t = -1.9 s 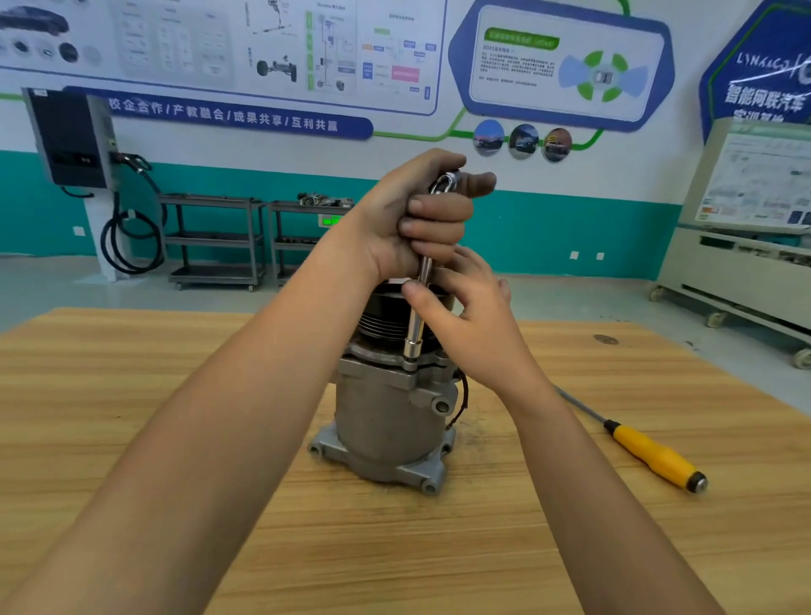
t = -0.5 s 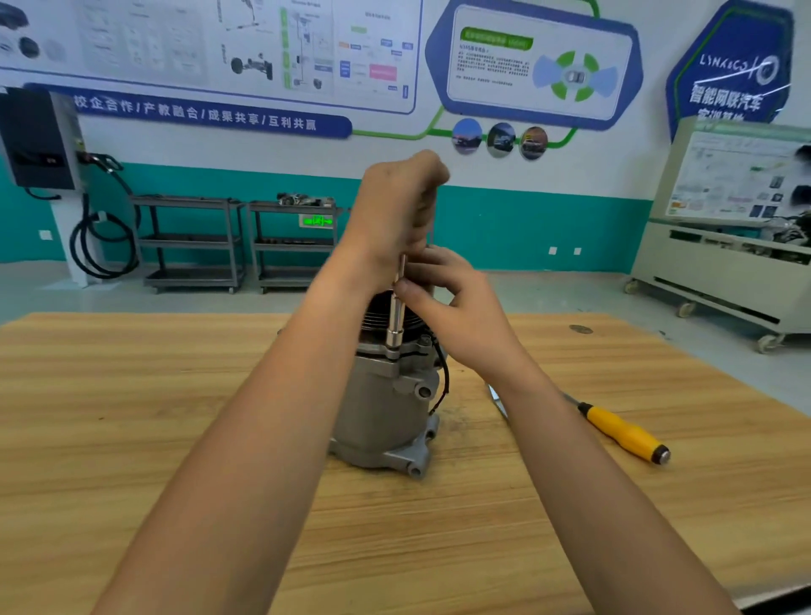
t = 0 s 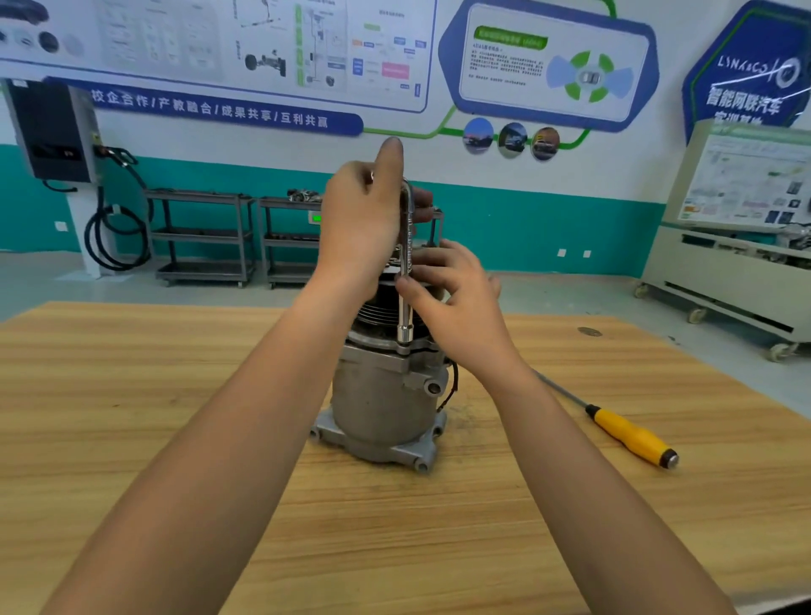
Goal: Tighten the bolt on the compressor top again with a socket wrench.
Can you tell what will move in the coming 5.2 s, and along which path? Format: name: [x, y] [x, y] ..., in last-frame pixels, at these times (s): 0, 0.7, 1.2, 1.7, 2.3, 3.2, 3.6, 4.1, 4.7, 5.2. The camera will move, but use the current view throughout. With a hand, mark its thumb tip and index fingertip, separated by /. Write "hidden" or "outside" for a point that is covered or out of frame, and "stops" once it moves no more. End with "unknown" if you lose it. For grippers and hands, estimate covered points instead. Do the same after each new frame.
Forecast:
L-shaped chrome socket wrench: [407, 254] [411, 260] [412, 253] [409, 253] [406, 247] [413, 258] [415, 263] [421, 256] [432, 255] [423, 261]
left hand: [389, 140]/[415, 186] [421, 174]/[423, 189] [472, 160]/[440, 201] [500, 165]/[435, 196] [451, 158]/[400, 185] [450, 169]/[450, 190] [440, 178]/[447, 193] [489, 173]/[468, 209] [475, 144]/[444, 184] [416, 135]/[413, 170]
right hand: [396, 278]/[394, 281] [395, 271]/[397, 297] [400, 270]/[386, 271] [401, 254]/[397, 234] [398, 235]/[387, 241] [405, 282]/[419, 260] [380, 376]/[457, 280] [402, 379]/[464, 291] [416, 377]/[458, 297] [415, 376]/[455, 303]

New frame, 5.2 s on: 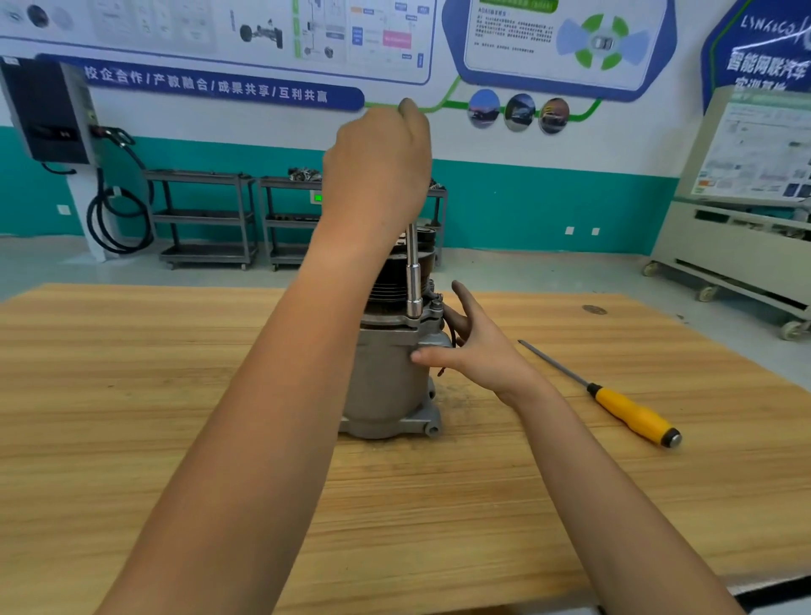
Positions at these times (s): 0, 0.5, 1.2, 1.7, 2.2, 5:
L-shaped chrome socket wrench: [412, 235] [412, 221] [425, 229] [420, 236] [423, 274] [427, 237]
left hand: [400, 94]/[399, 134] [387, 122]/[421, 151] [429, 143]/[433, 154] [486, 147]/[505, 166] [464, 154]/[464, 141] [438, 142]/[452, 155]
right hand: [407, 356]/[450, 281] [408, 358]/[449, 283] [409, 354]/[448, 280] [413, 359]/[449, 277] [409, 356]/[445, 278] [410, 357]/[438, 292]

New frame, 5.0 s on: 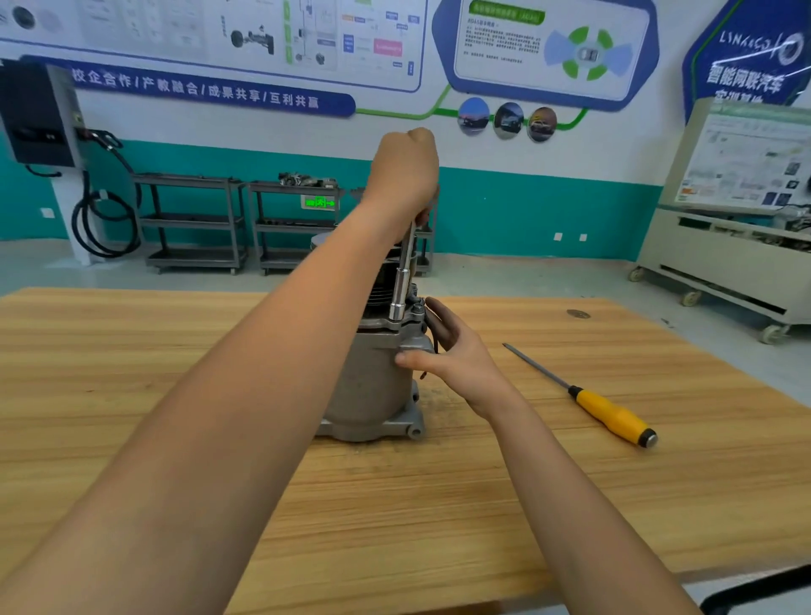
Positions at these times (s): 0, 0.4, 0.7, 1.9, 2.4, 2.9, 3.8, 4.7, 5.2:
L-shaped chrome socket wrench: [408, 241] [412, 232] [406, 255] [406, 237] [407, 265] [423, 235] [438, 188] [386, 222] [387, 222]
gray metal compressor with black pulley: [373, 345] [356, 340] [361, 343] [359, 344] [375, 348] [362, 348] [363, 347] [360, 339] [360, 339]
left hand: [418, 149]/[431, 161] [470, 135]/[463, 188] [477, 135]/[453, 174] [455, 158]/[426, 172] [464, 138]/[435, 171] [467, 167]/[439, 171] [473, 106]/[458, 123] [411, 119]/[398, 140] [400, 116]/[381, 136]
right hand: [393, 359]/[421, 296] [394, 360]/[422, 299] [392, 359]/[424, 294] [396, 364]/[420, 300] [397, 361]/[418, 298] [412, 357]/[400, 291] [423, 293]/[429, 251] [387, 214]/[384, 226] [383, 214]/[373, 209]

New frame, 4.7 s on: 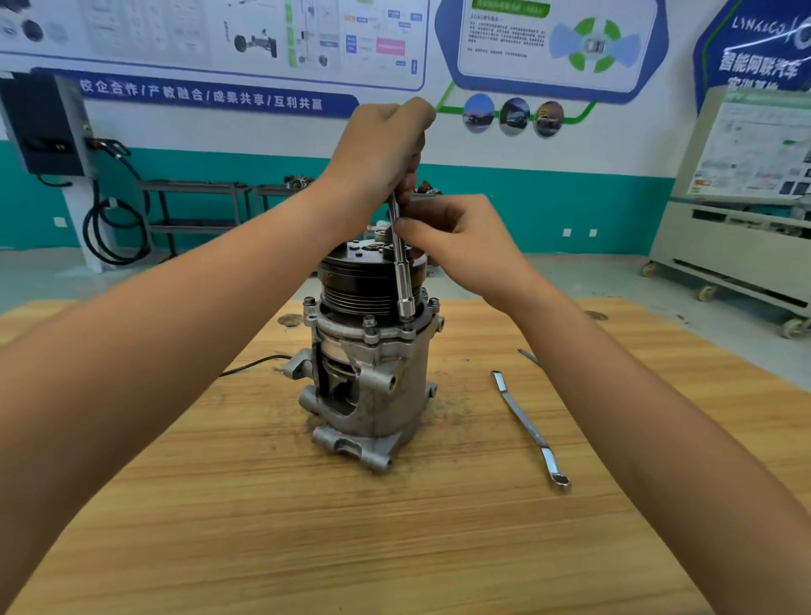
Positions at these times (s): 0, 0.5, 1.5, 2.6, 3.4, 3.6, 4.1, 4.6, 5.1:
L-shaped chrome socket wrench: [397, 231] [398, 231] [415, 230] [420, 233] [405, 233] [418, 236] [407, 235] [406, 234] [411, 244]
left hand: [421, 120]/[409, 143] [410, 117]/[390, 140] [421, 125]/[416, 156] [460, 138]/[447, 165] [469, 140]/[422, 157] [478, 123]/[445, 177] [417, 119]/[414, 153] [439, 151]/[425, 154] [460, 109]/[478, 170]
right hand: [397, 222]/[394, 234] [393, 223]/[382, 218] [396, 235]/[412, 234] [401, 198]/[405, 206] [392, 223]/[399, 184] [399, 215]/[399, 205] [391, 211]/[393, 203] [404, 213]/[386, 223] [404, 225]/[395, 216]

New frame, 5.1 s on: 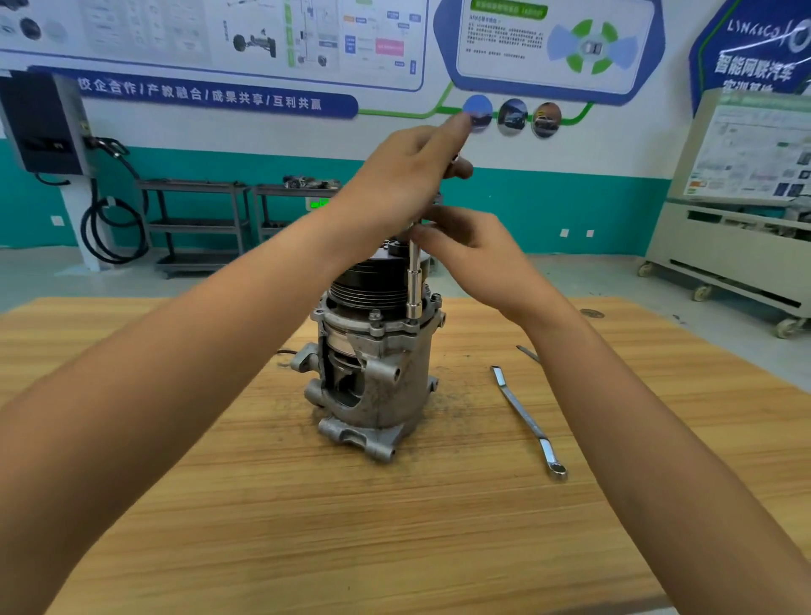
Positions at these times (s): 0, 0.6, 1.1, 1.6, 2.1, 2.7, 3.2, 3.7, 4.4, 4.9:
L-shaped chrome socket wrench: [416, 241] [419, 233] [424, 249] [426, 236] [426, 230] [423, 232] [421, 232] [423, 260] [418, 235] [420, 231]
left hand: [464, 113]/[481, 170] [413, 126]/[434, 155] [500, 130]/[440, 166] [454, 129]/[478, 144] [459, 129]/[472, 183] [466, 128]/[445, 167] [430, 130]/[441, 158] [520, 135]/[472, 171] [409, 104]/[424, 150] [485, 144]/[424, 183]
right hand: [410, 223]/[400, 214] [400, 215]/[405, 221] [409, 216]/[432, 238] [417, 218]/[401, 232] [410, 234]/[410, 233] [413, 227]/[394, 232] [396, 227]/[399, 228] [418, 233]/[412, 236] [398, 241]/[398, 237] [420, 235]/[407, 237]

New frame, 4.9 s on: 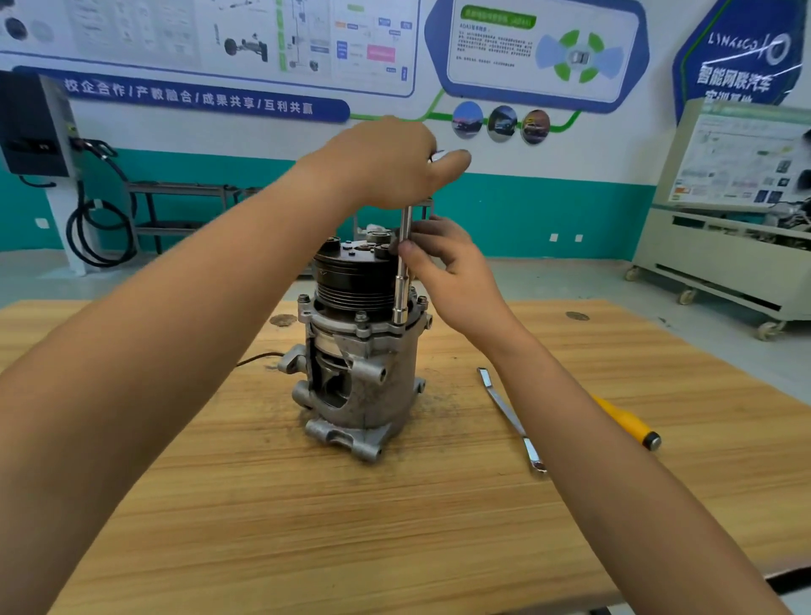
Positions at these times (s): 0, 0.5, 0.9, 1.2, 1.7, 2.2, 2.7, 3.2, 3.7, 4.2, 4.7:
L-shaped chrome socket wrench: [405, 235] [413, 237] [405, 234] [405, 237] [401, 239] [402, 239] [409, 259] [403, 241] stops
left hand: [468, 151]/[409, 188] [405, 155]/[431, 157] [439, 175]/[436, 165] [438, 182]/[415, 180] [413, 166]/[419, 158] [415, 155]/[407, 167] [465, 134]/[450, 183] [448, 145]/[432, 174] [437, 173]/[406, 178] [442, 141]/[430, 178] [419, 166]/[387, 183]
right hand: [405, 239]/[393, 240] [413, 224]/[400, 237] [380, 223]/[388, 234] [388, 227]/[386, 242] [405, 229]/[393, 227] [359, 311]/[406, 226] [336, 359]/[435, 285] [342, 358]/[433, 287] stops

